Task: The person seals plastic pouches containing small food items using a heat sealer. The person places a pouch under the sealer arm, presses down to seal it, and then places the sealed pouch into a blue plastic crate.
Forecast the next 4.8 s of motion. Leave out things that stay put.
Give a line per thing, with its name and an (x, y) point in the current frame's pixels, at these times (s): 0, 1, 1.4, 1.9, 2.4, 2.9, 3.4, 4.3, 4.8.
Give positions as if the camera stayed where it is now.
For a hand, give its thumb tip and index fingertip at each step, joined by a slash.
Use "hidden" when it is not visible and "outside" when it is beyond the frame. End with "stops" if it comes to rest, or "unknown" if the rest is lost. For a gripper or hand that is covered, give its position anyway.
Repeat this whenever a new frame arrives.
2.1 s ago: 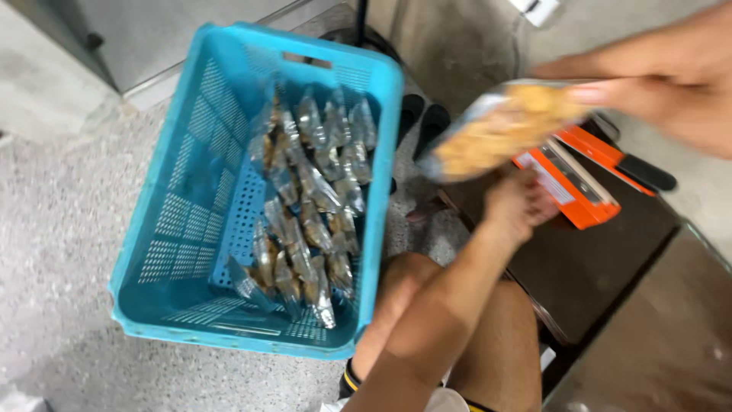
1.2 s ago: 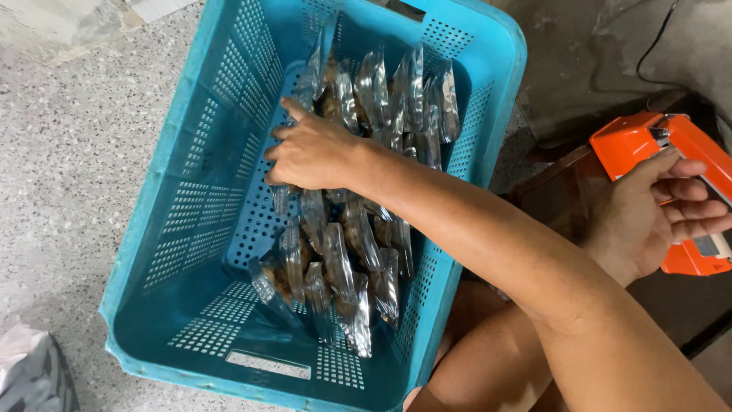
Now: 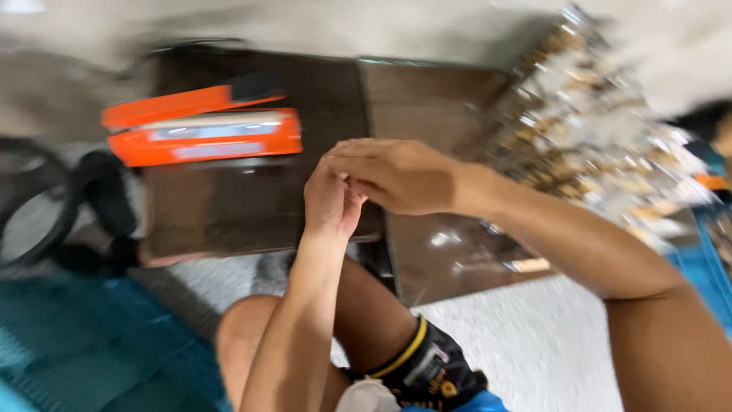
orange heat sealer arm with black handle: (194, 103) (194, 103) (194, 103) (212, 101) (210, 109) (209, 105) (208, 105) (202, 89) (176, 83)
clear foil snack pouch: hidden (435, 190) (268, 167) (228, 163) (225, 164) (224, 161) (223, 162) (235, 181) (214, 114)
left hand: (338, 148)/(353, 145) (415, 221)/(406, 163) (248, 176)/(257, 163) (195, 164)/(221, 164) (195, 164)/(222, 165) (195, 164)/(219, 164) (194, 164)/(216, 163) (204, 206)/(222, 182) (77, 192)/(158, 158)
right hand: (354, 187)/(328, 162) (462, 155)/(446, 150) (319, 78)/(277, 21) (319, 104)/(281, 65) (318, 118)/(284, 78) (318, 113)/(281, 78) (315, 115)/(280, 78) (279, 97)/(263, 48) (207, 31)/(210, 32)

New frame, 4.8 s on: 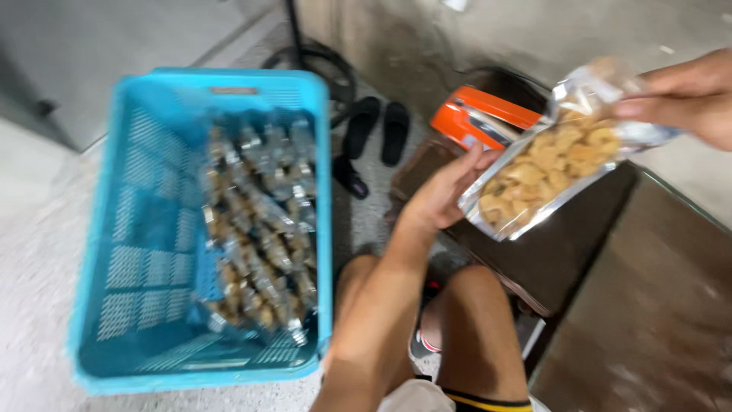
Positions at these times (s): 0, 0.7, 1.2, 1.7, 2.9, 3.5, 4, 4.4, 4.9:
orange heat sealer arm with black handle: (515, 114) (515, 114) (515, 114) (515, 114) (515, 114) (515, 114) (515, 114) (524, 128) (506, 134)
clear foil snack pouch: (557, 154) (162, 210) (197, 282) hidden hidden hidden hidden hidden hidden
clear foil snack pouch: hidden hidden hidden hidden hidden (716, 298) (538, 215) (508, 178) (503, 178)
left hand: (477, 145)/(517, 157) (468, 119)/(500, 128) (459, 132)/(485, 124) (458, 124)/(470, 125) (650, 265)/(651, 275) (663, 310)/(681, 243) (534, 207)/(527, 203) (506, 168)/(506, 166) (502, 166)/(505, 163)
right hand: (623, 112)/(610, 111) (184, 171)/(144, 181) (190, 276)/(192, 286) (224, 268)/(218, 270) outside outside (647, 179)/(647, 135) (619, 177)/(619, 136) (595, 192)/(589, 147)

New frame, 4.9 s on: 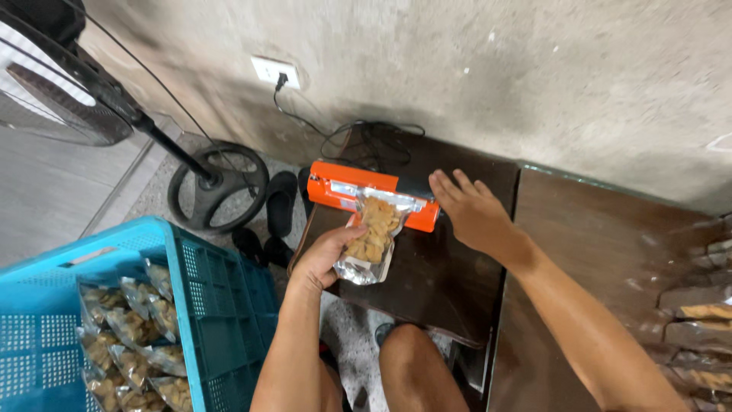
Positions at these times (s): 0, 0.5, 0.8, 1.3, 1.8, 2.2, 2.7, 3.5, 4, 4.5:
orange heat sealer arm with black handle: (375, 181) (378, 177) (380, 176) (379, 176) (374, 170) (368, 165) stops
clear foil snack pouch: (374, 235) (373, 229) (375, 227) (374, 226) (373, 241) (333, 276) outside outside outside hidden
left hand: (363, 228)/(374, 216) (364, 221)/(375, 211) (366, 218)/(379, 213) (366, 217)/(377, 214) (359, 243)/(373, 236) (313, 333)/(312, 273) outside outside outside (414, 363)/(420, 341)
right hand: (461, 213)/(436, 177) (458, 209)/(432, 174) (461, 209)/(433, 174) (460, 212)/(432, 174) (455, 203)/(434, 157) (368, 223)/(355, 216) (32, 368)/(7, 383) outside outside (430, 401)/(415, 366)

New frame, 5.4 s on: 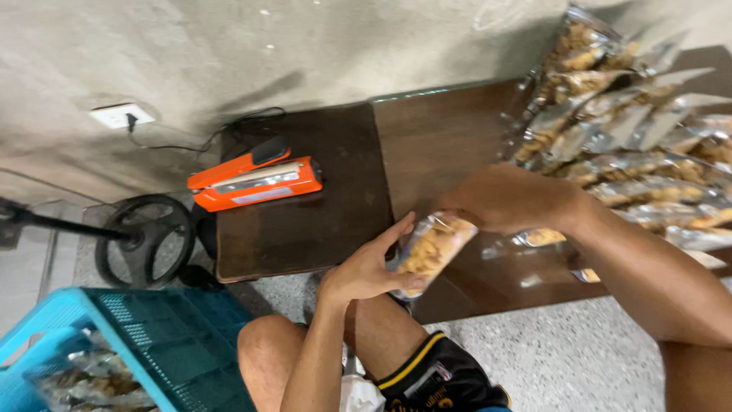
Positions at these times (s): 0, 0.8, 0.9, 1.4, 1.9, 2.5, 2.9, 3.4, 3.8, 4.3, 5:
orange heat sealer arm with black handle: (238, 166) (248, 165) (249, 168) (248, 174) (252, 172) (252, 173) (242, 168) (219, 159) stops
clear foil snack pouch: (431, 252) (252, 214) (248, 216) (241, 217) (238, 216) (234, 220) (229, 227) (210, 245) (157, 249) outside outside
left hand: (420, 282)/(411, 221) (253, 221)/(267, 207) (247, 220)/(259, 202) (241, 221)/(256, 205) (238, 221)/(256, 210) (236, 222)/(251, 209) (236, 226)/(250, 214) (225, 267)/(234, 227) (175, 238)/(192, 222) (182, 221)/(197, 214) (159, 212)/(184, 204)
right hand: (454, 217)/(453, 219) (323, 158)/(288, 131) (324, 159)/(290, 133) (325, 167)/(291, 146) (324, 167)/(295, 146) (325, 172)/(294, 148) (322, 166)/(281, 141) (239, 184)/(228, 158) (159, 198)/(159, 189) outside outside

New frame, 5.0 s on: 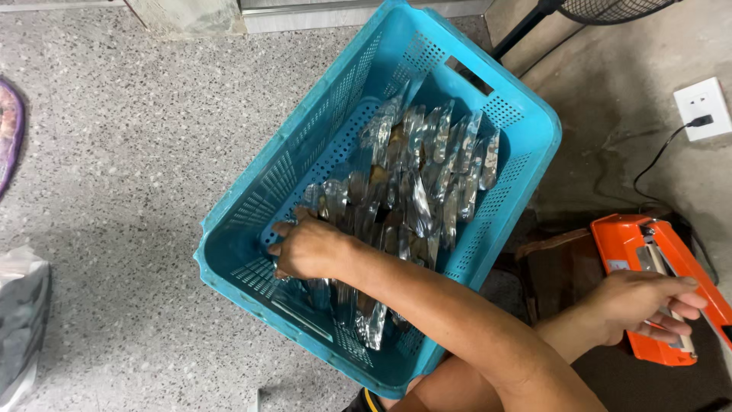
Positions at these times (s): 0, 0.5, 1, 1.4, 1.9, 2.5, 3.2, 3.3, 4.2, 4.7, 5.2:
orange heat sealer arm with black handle: (703, 284) (703, 284) (703, 284) (703, 284) (703, 284) (703, 284) (671, 309) (669, 308) (649, 302) (656, 306) (667, 312)
clear foil snack pouch: (288, 257) (303, 264) (303, 264) hidden hidden hidden hidden hidden hidden hidden hidden
clear foil snack pouch: hidden hidden hidden hidden outside outside (653, 356) (650, 352) (644, 346) (643, 346) (649, 354)
left hand: (689, 283)/(695, 306) (671, 283)/(671, 291) (626, 293)/(626, 302) outside outside outside (665, 351)/(649, 332) (659, 346)/(639, 337) (650, 339)/(631, 335) (646, 337)/(628, 338) (654, 344)/(637, 340)
right hand: (283, 285)/(293, 276) (333, 265)/(297, 259) (569, 300)/(565, 266) outside outside outside outside outside outside/(710, 370) outside/(718, 373) outside/(731, 379)

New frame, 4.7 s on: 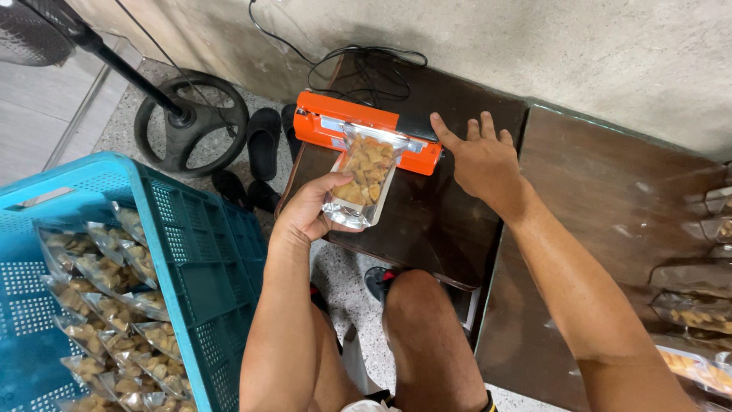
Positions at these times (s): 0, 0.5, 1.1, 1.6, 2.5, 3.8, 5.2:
orange heat sealer arm with black handle: (374, 118) (375, 117) (365, 93) (365, 93) (365, 93) (365, 93) (371, 115)
clear foil snack pouch: (365, 175) (367, 179) (365, 208) (35, 282) (35, 277) hidden hidden
clear foil snack pouch: hidden hidden hidden hidden hidden (692, 364) (372, 184)
left hand: (346, 177)/(362, 177) (347, 180)/(363, 174) (338, 258)/(352, 211) (68, 305)/outside (31, 299)/outside (600, 351)/(595, 336) (357, 170)/(372, 173)
right hand: (466, 153)/(434, 116) (470, 159)/(439, 112) (392, 148)/(382, 119) outside (48, 249)/(45, 260) (684, 358)/(681, 330) (460, 152)/(441, 106)

